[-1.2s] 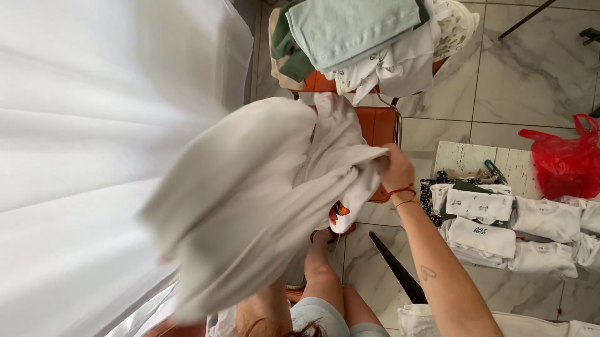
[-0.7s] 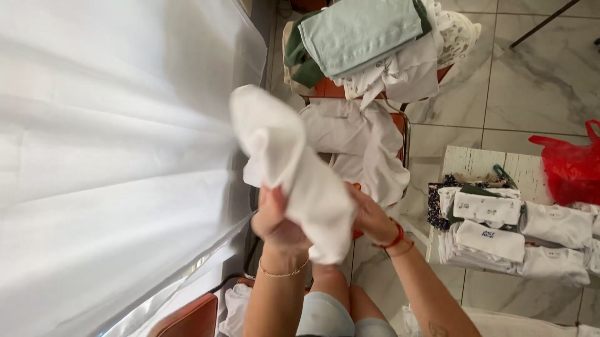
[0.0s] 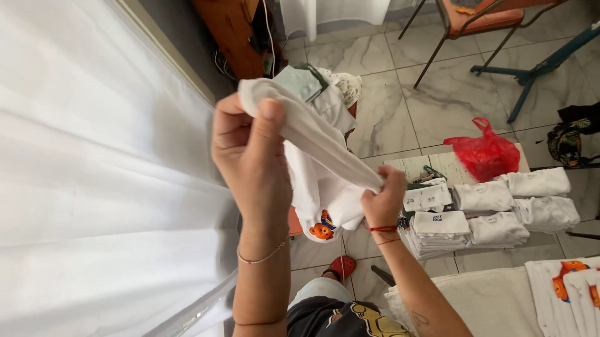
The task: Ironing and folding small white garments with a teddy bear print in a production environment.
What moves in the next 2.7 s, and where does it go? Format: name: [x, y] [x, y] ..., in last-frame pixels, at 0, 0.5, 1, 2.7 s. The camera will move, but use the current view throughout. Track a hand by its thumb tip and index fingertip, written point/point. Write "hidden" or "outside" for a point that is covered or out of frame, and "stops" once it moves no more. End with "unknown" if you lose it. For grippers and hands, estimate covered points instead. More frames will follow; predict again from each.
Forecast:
white garment with teddy bear print: [319, 164] [332, 194] [349, 171] [369, 186]
left hand: [272, 106]/[263, 106] [212, 116]/[227, 117] [308, 163]/[334, 158] [271, 82]/[205, 12]
right hand: [372, 183]/[375, 174] [495, 211]/[488, 206] [327, 240]/[351, 190] [438, 205]/[439, 207]

